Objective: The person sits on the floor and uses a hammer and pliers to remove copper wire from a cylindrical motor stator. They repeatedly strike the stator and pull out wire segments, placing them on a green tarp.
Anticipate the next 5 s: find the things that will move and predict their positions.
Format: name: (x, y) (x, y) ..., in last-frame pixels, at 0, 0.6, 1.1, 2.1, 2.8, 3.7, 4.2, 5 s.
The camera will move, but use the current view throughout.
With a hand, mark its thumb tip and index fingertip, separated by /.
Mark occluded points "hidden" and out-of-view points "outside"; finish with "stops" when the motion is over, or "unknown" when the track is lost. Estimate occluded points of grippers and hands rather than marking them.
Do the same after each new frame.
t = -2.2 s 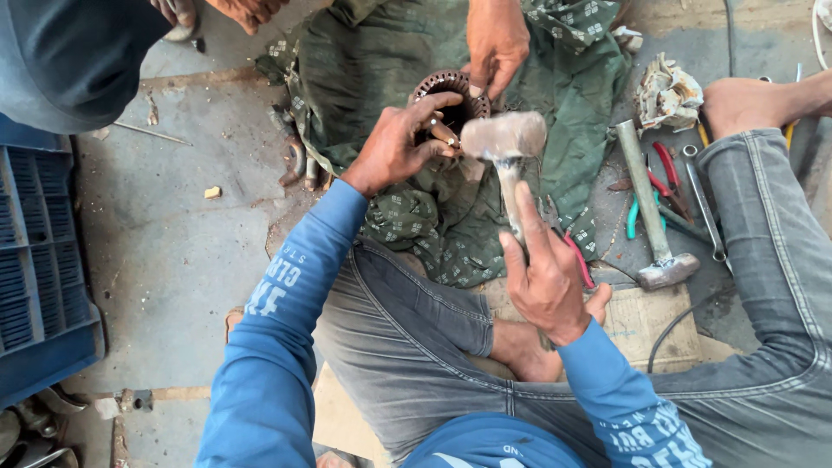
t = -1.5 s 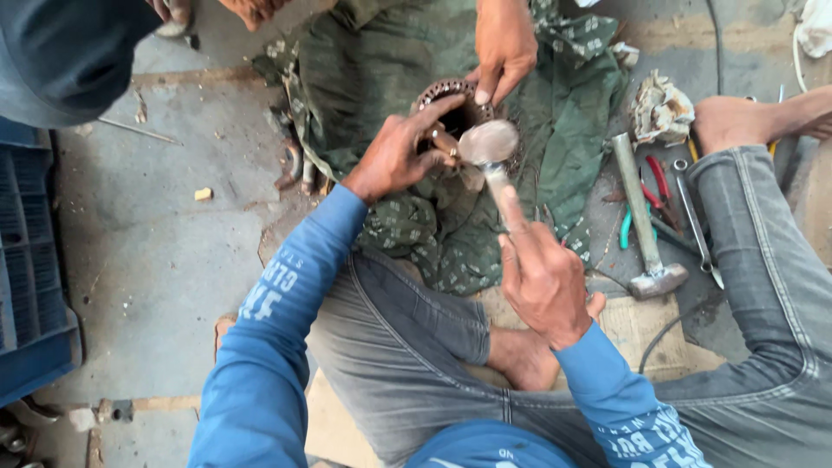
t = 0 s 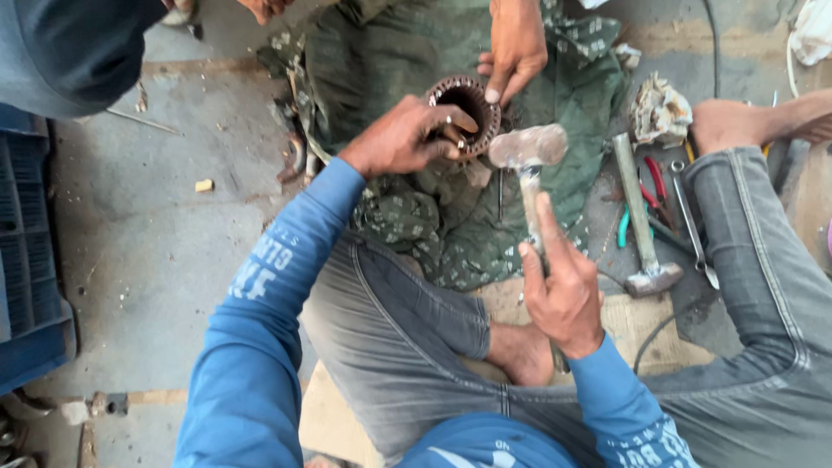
small steel-handled hammer: (530, 195) (522, 205) (484, 186) (477, 188) (475, 201) (516, 302) (535, 308) (543, 312)
left hand: (450, 147)/(471, 124) (464, 162)/(470, 154) (445, 158)/(448, 146) (422, 167)/(441, 121) (426, 166)/(436, 135) (458, 176)/(472, 165) (481, 182)/(491, 171) (487, 184)/(491, 173)
right hand: (526, 249)/(545, 195) (521, 253)/(534, 201) (492, 234)/(491, 184) (485, 232)/(484, 183) (483, 245)/(480, 196) (511, 318)/(518, 278) (531, 323)/(541, 285) (535, 324)/(545, 283)

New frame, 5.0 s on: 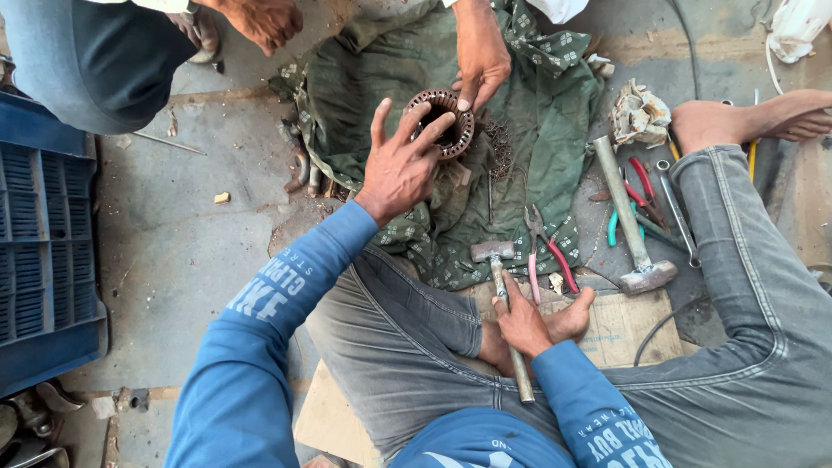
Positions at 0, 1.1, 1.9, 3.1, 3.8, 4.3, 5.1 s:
small steel-handled hammer: (501, 286) (507, 280) (471, 232) (431, 189) (435, 209) (429, 224) (429, 224)
cylindrical motor stator: (437, 125) (439, 124) (435, 115) (437, 121) (432, 120) (418, 98) (419, 105)
left hand: (429, 162)/(433, 153) (452, 115)/(438, 79) (396, 73)/(413, 73) (373, 87)/(406, 79) (356, 82)/(400, 74) (410, 110)/(408, 86) (432, 135)/(411, 79)
right hand: (492, 296)/(504, 261) (497, 278)/(509, 262) (459, 232)/(458, 240) (424, 201)/(424, 209) (419, 217)/(419, 222) (472, 197)/(483, 193) (517, 219)/(529, 201)

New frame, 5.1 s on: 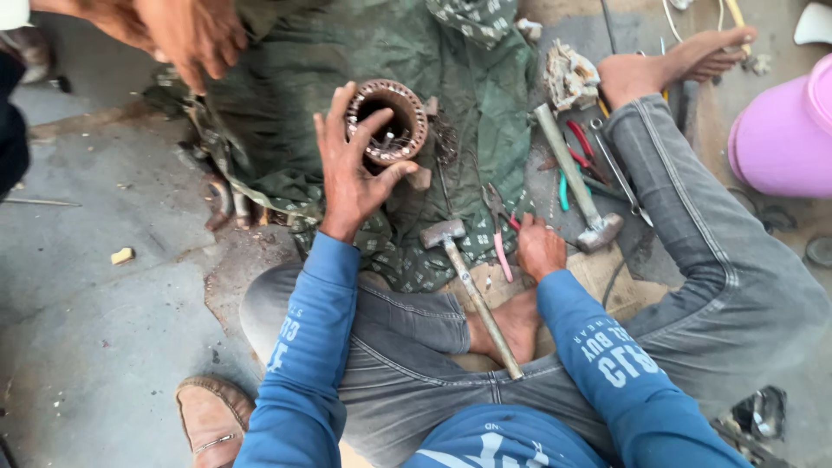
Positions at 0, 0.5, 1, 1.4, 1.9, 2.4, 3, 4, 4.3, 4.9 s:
pliers with pink and red handles: (502, 224) (508, 222) (424, 211) (416, 196) (448, 173) (429, 233) (392, 243) (470, 226) (472, 220) (473, 199)
thin metal punch: hidden hidden hidden hidden hidden hidden (346, 173) (382, 123) (387, 124) (393, 123)
left hand: (426, 166)/(389, 103) (396, 181)/(317, 62) (389, 168)/(330, 58) (390, 159)/(335, 58) (398, 154)/(335, 59) (374, 196)/(335, 86) (342, 169)/(348, 160) (388, 138)/(381, 135) (397, 133)/(389, 108) (402, 124)/(403, 111)
right hand: (517, 230)/(524, 207) (511, 249)/(487, 242) (415, 206)/(411, 221) (405, 177)/(402, 192) (447, 171)/(431, 191) (439, 239)/(407, 257) (414, 259)/(392, 277) (470, 253)/(481, 239) (473, 252)/(481, 234) (480, 243)/(493, 233)

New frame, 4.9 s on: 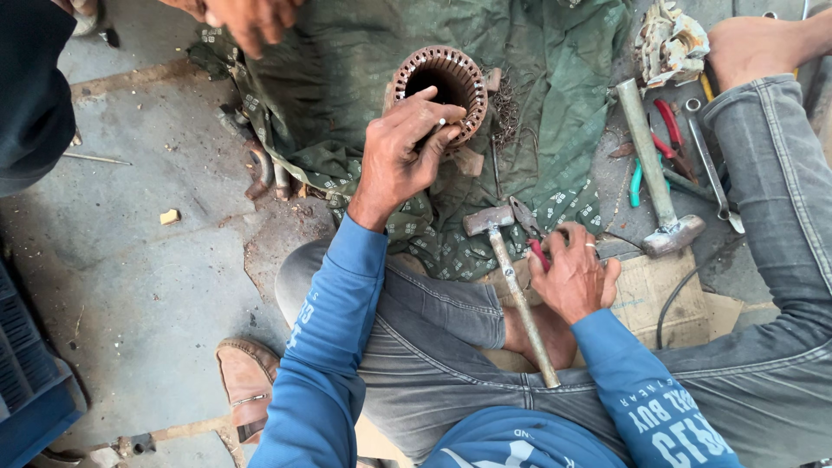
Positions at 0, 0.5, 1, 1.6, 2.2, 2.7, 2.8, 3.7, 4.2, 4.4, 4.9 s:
small steel-handled hammer: (506, 266) (506, 266) (512, 254) (518, 187) (501, 187) (516, 192) (506, 191) (521, 188) (522, 187) (519, 186) (511, 191)
pliers with pink and red handles: (534, 237) (467, 231) stops
thin metal punch: (442, 125) (443, 125) (439, 128) (433, 129) (424, 134) (430, 135) stops
left hand: (454, 126)/(457, 111) (453, 132)/(457, 115) (448, 137)/(449, 106) (437, 143)/(431, 92) (432, 141)/(412, 74) (437, 142)/(417, 70) (435, 145)/(419, 71) (440, 141)/(445, 132) (443, 137)/(446, 126) (443, 142)/(447, 128) (439, 145)/(440, 93)
right hand: (531, 256)/(548, 246) (507, 264)/(519, 261) (504, 269)/(498, 260) (508, 236)/(524, 185) (495, 233)/(487, 188) (500, 235)/(505, 186) (501, 235)/(501, 188) (514, 238)/(522, 186) (517, 235)/(525, 183) (513, 235)/(522, 183) (499, 235)/(506, 190)

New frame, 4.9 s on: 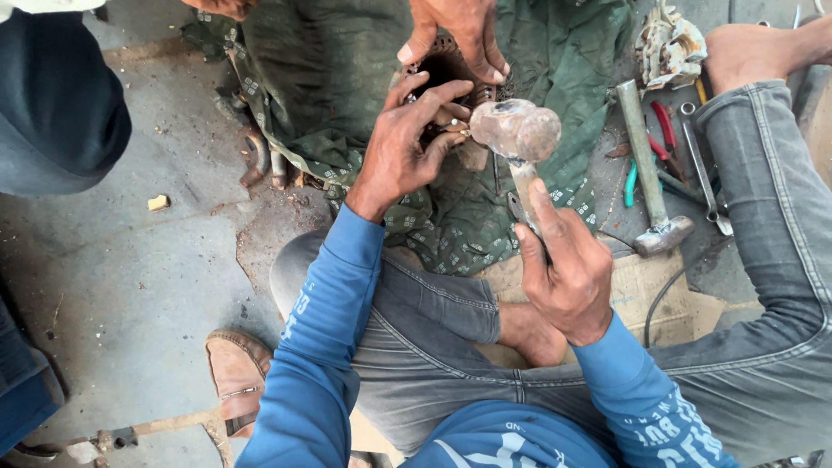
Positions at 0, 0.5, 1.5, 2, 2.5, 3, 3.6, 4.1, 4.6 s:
small steel-handled hammer: (525, 185) (533, 192) (554, 204) (553, 210) (574, 177) (561, 206) (523, 261) (529, 263) (525, 268)
left hand: (459, 134)/(468, 80) (455, 132)/(460, 69) (455, 140)/(449, 54) (451, 156)/(450, 75) (450, 150)/(429, 95) (458, 146)/(448, 112) (459, 147)/(450, 130) (466, 142)/(460, 128) (471, 132)/(465, 121)
right hand: (521, 227)/(535, 180) (528, 227)/(544, 187) (540, 242)/(567, 201) (529, 241)/(566, 204) (557, 229)/(587, 179) (556, 255)/(578, 199) (520, 285)/(522, 243) (525, 280)/(528, 241) (499, 194)/(506, 154)

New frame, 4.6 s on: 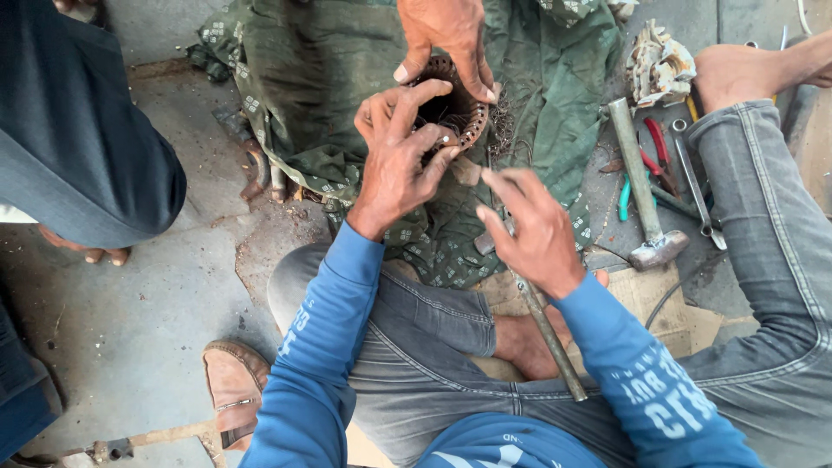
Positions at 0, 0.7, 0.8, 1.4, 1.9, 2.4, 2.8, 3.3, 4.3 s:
small steel-handled hammer: (526, 289) (526, 289) (526, 289) (526, 289) (526, 289) (526, 289) (510, 280) (464, 235) (450, 243)
thin metal punch: (446, 139) (439, 141) (441, 141) (438, 141) (433, 143) (439, 146) (439, 149) (433, 153) (424, 158)
left hand: (456, 153)/(449, 143) (445, 155)/(438, 117) (451, 158)/(443, 122) (412, 155)/(431, 123) (427, 158)/(429, 122) (440, 160)/(433, 146) (442, 162)/(427, 119) (436, 164)/(420, 120) (416, 171)/(414, 98)
right hand: (483, 212)/(489, 174) (452, 145)/(450, 134) (453, 146)/(453, 131) (444, 145)/(442, 130) (443, 152)/(434, 133) (497, 230)/(512, 206) (501, 292)/(507, 254) (466, 271)/(485, 213) (453, 275)/(473, 213)

